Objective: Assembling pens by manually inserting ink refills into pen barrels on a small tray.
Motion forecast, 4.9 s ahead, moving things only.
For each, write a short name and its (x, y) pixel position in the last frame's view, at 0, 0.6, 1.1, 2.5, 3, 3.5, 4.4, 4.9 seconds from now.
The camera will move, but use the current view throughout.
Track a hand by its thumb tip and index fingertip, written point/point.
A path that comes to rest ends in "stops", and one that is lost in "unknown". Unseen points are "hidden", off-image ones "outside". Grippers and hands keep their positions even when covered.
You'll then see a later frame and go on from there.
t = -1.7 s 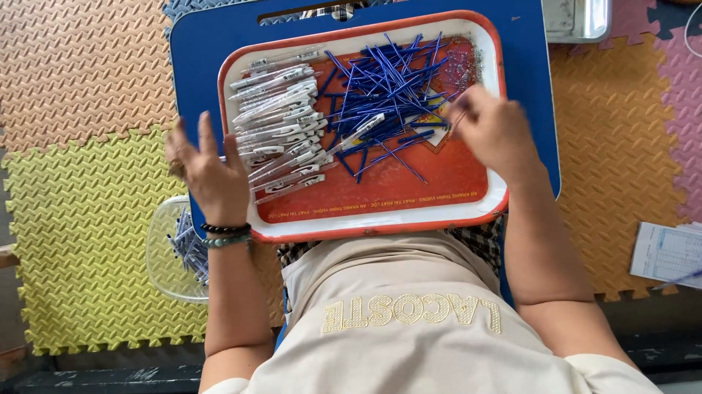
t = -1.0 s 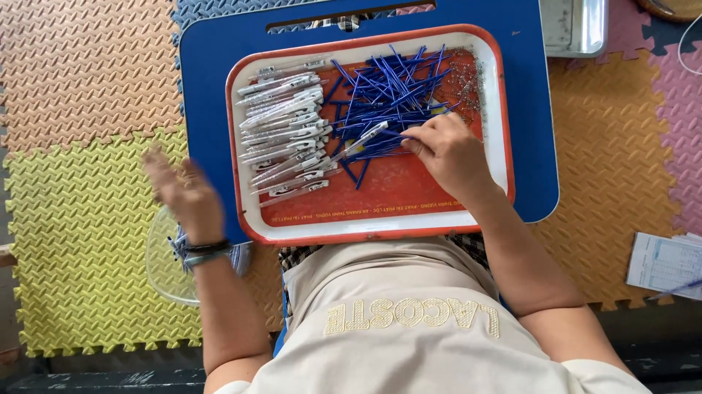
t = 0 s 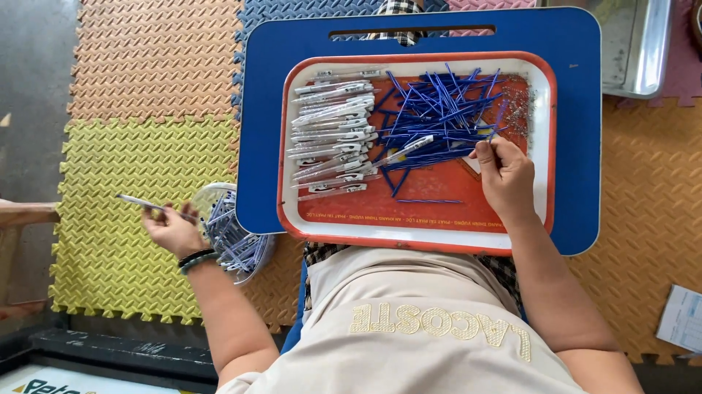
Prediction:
thin blue ink refill: (497, 123) (474, 164) (454, 185) (483, 144) (484, 137) (488, 124) (462, 153) (562, 99)
white clear pen barrel: (154, 207) (397, 184) (406, 188) (404, 199) (404, 199) (392, 198) (397, 211) (396, 150)
left hand: (161, 206)/(144, 204) (392, 180)/(397, 155) (404, 190)/(402, 159) (402, 204)/(408, 177) (405, 204)/(410, 176) (393, 202)/(397, 177) (406, 200)/(399, 194) (391, 161)/(396, 146)
right hand: (481, 143)/(471, 159) (431, 175)/(437, 164) (415, 186)/(419, 179) (438, 145)/(436, 151) (436, 150)/(439, 158) (457, 127)/(469, 149) (502, 125)/(478, 130) (546, 102)/(542, 102)

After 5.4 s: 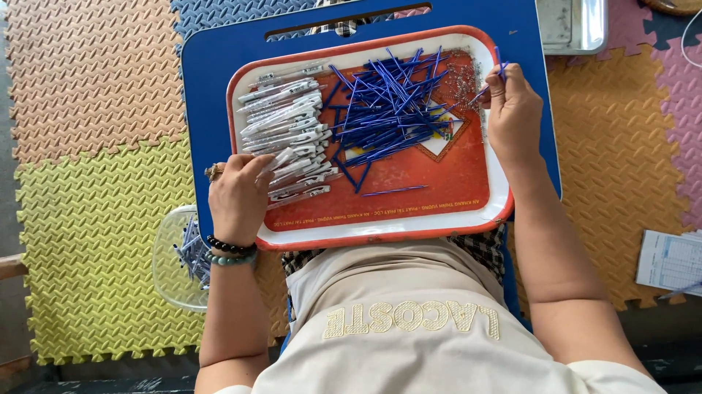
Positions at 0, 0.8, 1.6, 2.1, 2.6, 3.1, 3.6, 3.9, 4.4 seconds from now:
thin blue ink refill: (496, 72) (430, 95) (384, 168) (425, 136) (411, 160) (405, 169) (416, 154) (420, 137) (420, 126)
white clear pen barrel: hidden hidden (166, 252) (245, 181) (359, 184) (363, 183) (363, 184) (369, 192) (362, 195)
left hand: (267, 175)/(270, 159) (154, 221)/(145, 213) (160, 245)/(168, 246) (244, 176)/(242, 171) (362, 191)/(356, 161) (369, 192)/(357, 159) (368, 191)/(358, 160) (375, 200)/(369, 167) (364, 202)/(365, 173)
right hand: (487, 76)/(487, 78) (423, 99)/(412, 105) (389, 173)/(387, 167) (411, 139)/(393, 161) (373, 176)/(376, 166) (369, 176)/(376, 170) (378, 161)/(380, 146) (376, 148)/(379, 148) (380, 137)/(379, 135)

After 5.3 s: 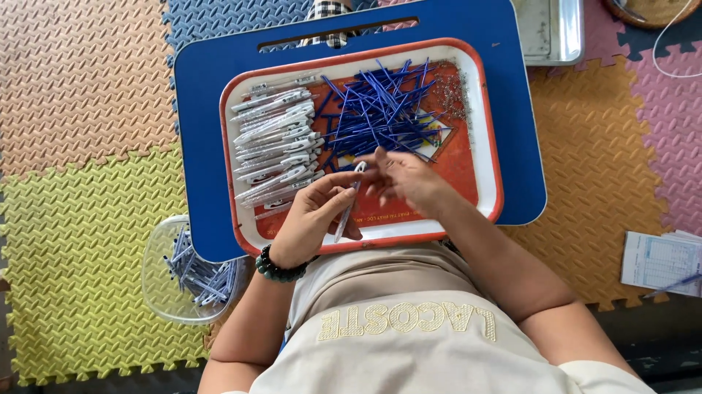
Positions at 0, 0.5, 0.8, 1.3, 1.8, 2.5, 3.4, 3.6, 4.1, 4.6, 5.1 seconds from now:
thin blue ink refill: (394, 146) (385, 156) (419, 129) (509, 79) (470, 97) (436, 150) (432, 138) (434, 139) (434, 140) (423, 158) (403, 176)
white clear pen barrel: (350, 200) (346, 221) (317, 177) hidden hidden hidden hidden hidden hidden hidden hidden
white clear pen barrel: hidden hidden hidden hidden hidden hidden hidden (335, 193) (360, 190) stops
left hand: (349, 191)/(356, 173) (348, 213)/(361, 200) (316, 194)/(310, 162) (200, 181)/(182, 170) (222, 257)/(217, 257) (228, 268)/(226, 265) (219, 186)/(214, 174) (341, 199)/(343, 181) (359, 190)/(365, 170) (359, 193)/(362, 172) (368, 193)/(365, 164)
right hand: (379, 147)/(361, 163) (389, 146)/(374, 155) (424, 116)/(412, 124) (503, 75)/(499, 80) (467, 95)/(461, 102) (435, 153)/(437, 148) (428, 144)/(433, 141) (428, 142)/(432, 141) (438, 143)/(443, 141) (399, 166)/(402, 156) (371, 180)/(379, 178)

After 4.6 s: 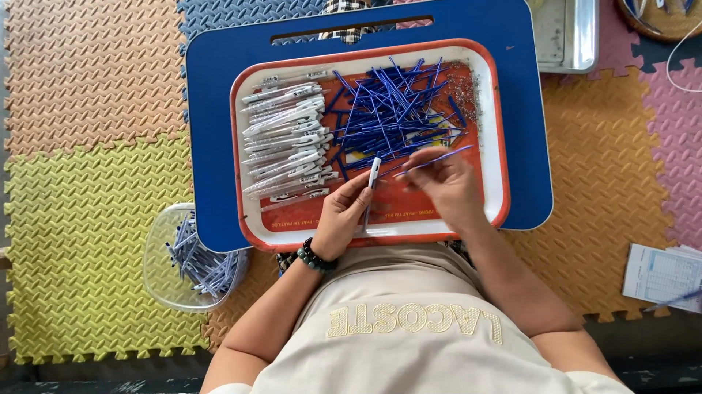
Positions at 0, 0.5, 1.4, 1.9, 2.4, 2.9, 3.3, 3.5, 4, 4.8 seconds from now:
thin blue ink refill: (434, 161) (413, 178) (404, 197) (424, 167) (459, 133) (408, 120) (395, 143) (401, 145) (400, 157) (462, 107)
white clear pen barrel: (370, 192) (372, 195) (372, 196) (373, 197) (379, 209) (375, 208) (375, 211) (376, 217) (365, 216) (367, 228)
short blue tube: hidden hidden hidden hidden (408, 155) (424, 172) stops
left hand: (367, 193)/(371, 172) (376, 193)/(375, 165) (374, 195)/(369, 168) (375, 198)/(375, 171) (381, 208)/(387, 185) (372, 206)/(369, 174) (374, 203)/(376, 176) (378, 205)/(391, 195) (357, 196)/(376, 202) (373, 205)/(376, 214)
right hand: (410, 168)/(413, 158) (381, 180)/(389, 179) (374, 188)/(387, 192) (390, 163)/(400, 153) (431, 117)/(419, 126) (390, 134)/(407, 99) (386, 164)/(381, 167) (397, 150)/(392, 157) (389, 164)/(385, 172) (462, 101)/(463, 95)

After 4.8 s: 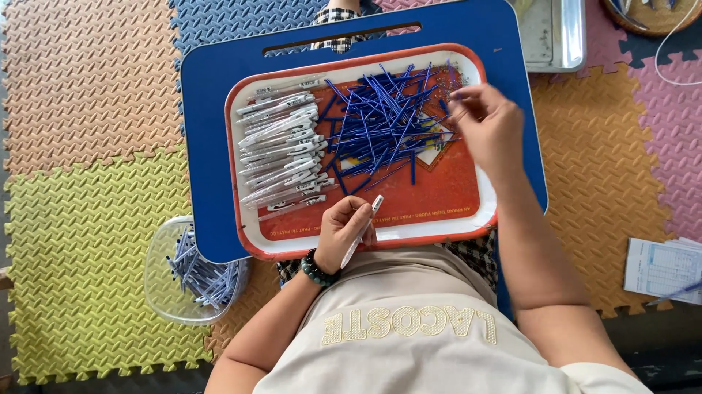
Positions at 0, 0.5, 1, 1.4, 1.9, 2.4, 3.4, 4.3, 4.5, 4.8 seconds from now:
thin blue ink refill: (452, 107) (447, 104) (420, 108) (436, 136) (430, 136) (430, 139) (452, 137) (406, 188) (405, 189) (403, 194)
white clear pen barrel: (362, 230) (332, 189) (283, 162) (266, 172) stops
white clear pen barrel: hidden hidden hidden hidden hidden hidden (172, 188) (368, 198) stops
left hand: (367, 206)/(371, 216) (337, 196)/(312, 162) (277, 166)/(274, 154) (155, 235)/(143, 228) (223, 265)/(217, 267) (218, 265)/(202, 279) (166, 190)/(168, 179) (368, 204)/(363, 175) stops
right hand: (452, 101)/(452, 95) (449, 122)/(458, 116) (413, 119)/(419, 117) (426, 156)/(429, 157) (423, 154)/(426, 156) (424, 155)/(428, 156) (427, 151)/(429, 146) (371, 193)/(376, 188) stops

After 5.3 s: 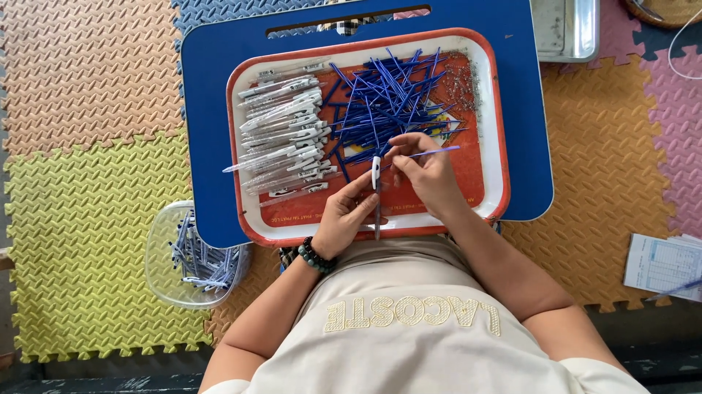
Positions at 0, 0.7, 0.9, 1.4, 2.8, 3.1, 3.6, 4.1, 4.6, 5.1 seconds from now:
thin blue ink refill: (428, 153) (429, 138) (431, 138) (421, 107) (394, 162) (399, 161) (507, 87) (477, 114) (384, 198) (410, 148)
white clear pen barrel: (376, 195) (375, 197) (376, 198) (376, 203) (363, 233) (366, 234) (355, 226) (322, 227) hidden hidden
short blue tube: hidden hidden hidden hidden (381, 223) (381, 223) (381, 223) (381, 223) (374, 202) hidden
left hand: (373, 197)/(372, 171) (373, 200)/(375, 177) (373, 200)/(377, 176) (375, 202)/(382, 181) (364, 214)/(370, 211) (367, 214)/(373, 212) (358, 207)/(362, 204) (321, 211)/(328, 194) (179, 247)/(176, 244) (186, 176)/(180, 163)
right hand: (395, 155)/(393, 145) (385, 142)/(385, 145) (389, 136)/(384, 139) (386, 131)/(416, 83) (394, 165)/(386, 163) (398, 164)/(395, 157) (494, 86)/(496, 84) (482, 120)/(469, 116) (385, 206)/(390, 197) (401, 156)/(394, 158)

